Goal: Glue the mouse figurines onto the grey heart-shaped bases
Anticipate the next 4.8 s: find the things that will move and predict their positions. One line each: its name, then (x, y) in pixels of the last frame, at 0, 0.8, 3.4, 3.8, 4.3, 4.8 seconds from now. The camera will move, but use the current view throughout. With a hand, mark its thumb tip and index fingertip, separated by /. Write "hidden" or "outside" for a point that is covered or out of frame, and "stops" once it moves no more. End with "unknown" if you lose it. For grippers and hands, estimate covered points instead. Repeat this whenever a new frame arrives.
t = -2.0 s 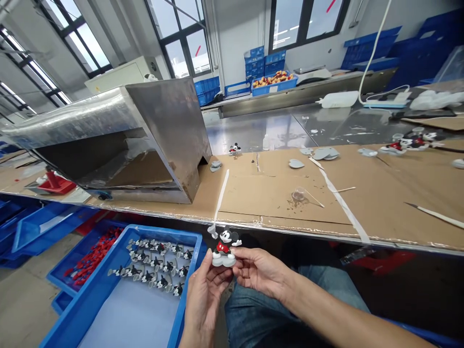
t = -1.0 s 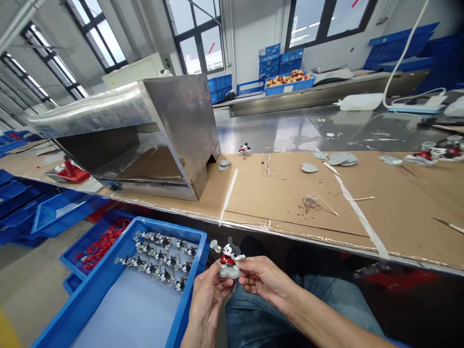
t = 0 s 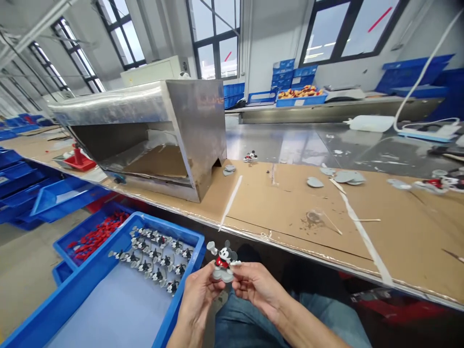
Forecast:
mouse figurine on grey base: (223, 263) (222, 263) (256, 310) (224, 229) (204, 207) (204, 221)
left hand: (219, 259)/(221, 263) (215, 258)/(221, 267) (251, 290)/(244, 298) (216, 226)/(220, 232) (191, 221)/(198, 217) (200, 225)/(201, 221)
right hand: (227, 265)/(228, 271) (223, 271)/(226, 272) (271, 324)/(276, 313) (229, 230)/(231, 236) (210, 210)/(210, 215) (205, 222)/(209, 226)

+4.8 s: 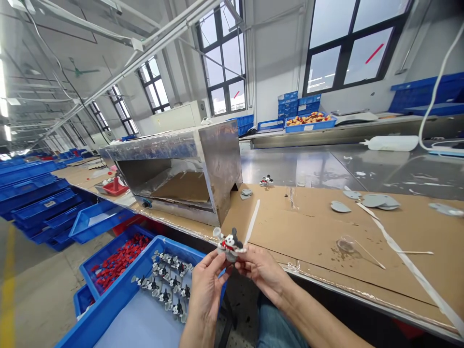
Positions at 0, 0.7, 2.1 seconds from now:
mouse figurine on grey base: (230, 246) outside outside
left hand: (227, 250)/(227, 246) (251, 333)/(251, 324) (288, 341)/(279, 337)
right hand: (232, 246)/(235, 251) outside/(267, 336) outside/(296, 339)

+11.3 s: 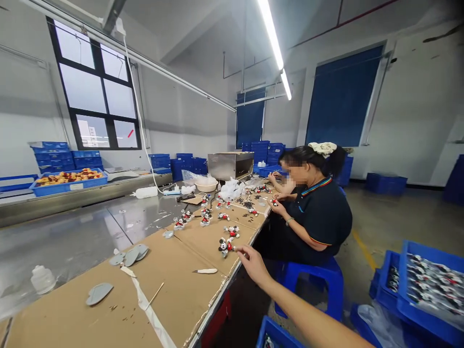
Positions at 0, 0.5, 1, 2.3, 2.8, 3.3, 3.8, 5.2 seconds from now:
mouse figurine without base: (225, 247) (224, 245) (209, 237) (173, 308) outside outside outside (173, 286)
grey heart-shaped base: (99, 293) (99, 293) (99, 293) outside outside outside outside hidden
right hand: (234, 250)/(231, 255) (223, 241)/(223, 239) (202, 241)/(205, 243) (170, 314)/(171, 312) outside outside outside (177, 285)/(176, 276)

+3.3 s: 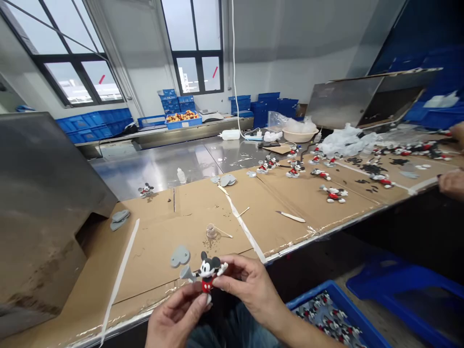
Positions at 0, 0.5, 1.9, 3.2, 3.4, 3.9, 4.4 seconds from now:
mouse figurine without base: (207, 276) (195, 274) (258, 212) stops
right hand: (214, 280)/(213, 268) (203, 290)/(203, 279) (263, 213)/(261, 206) stops

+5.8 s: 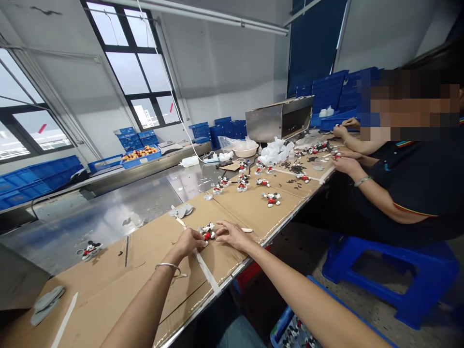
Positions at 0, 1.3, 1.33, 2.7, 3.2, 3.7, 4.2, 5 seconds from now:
mouse figurine without base: (208, 233) (219, 232) (219, 231) (223, 227) (223, 227) (225, 228) (224, 226) (222, 230)
left hand: (207, 241)/(203, 243) (221, 236)/(219, 237) (222, 235)/(220, 236) (224, 230)/(222, 231) (226, 229)/(224, 232) (228, 227)/(227, 232) (222, 238)/(219, 238) (218, 238)/(215, 240)
right hand: (215, 234)/(214, 224) (223, 242)/(223, 223) (224, 241)/(223, 224) (228, 237)/(227, 230) (229, 237)/(229, 231) (230, 237)/(231, 231) (226, 236)/(228, 223) (220, 234)/(221, 233)

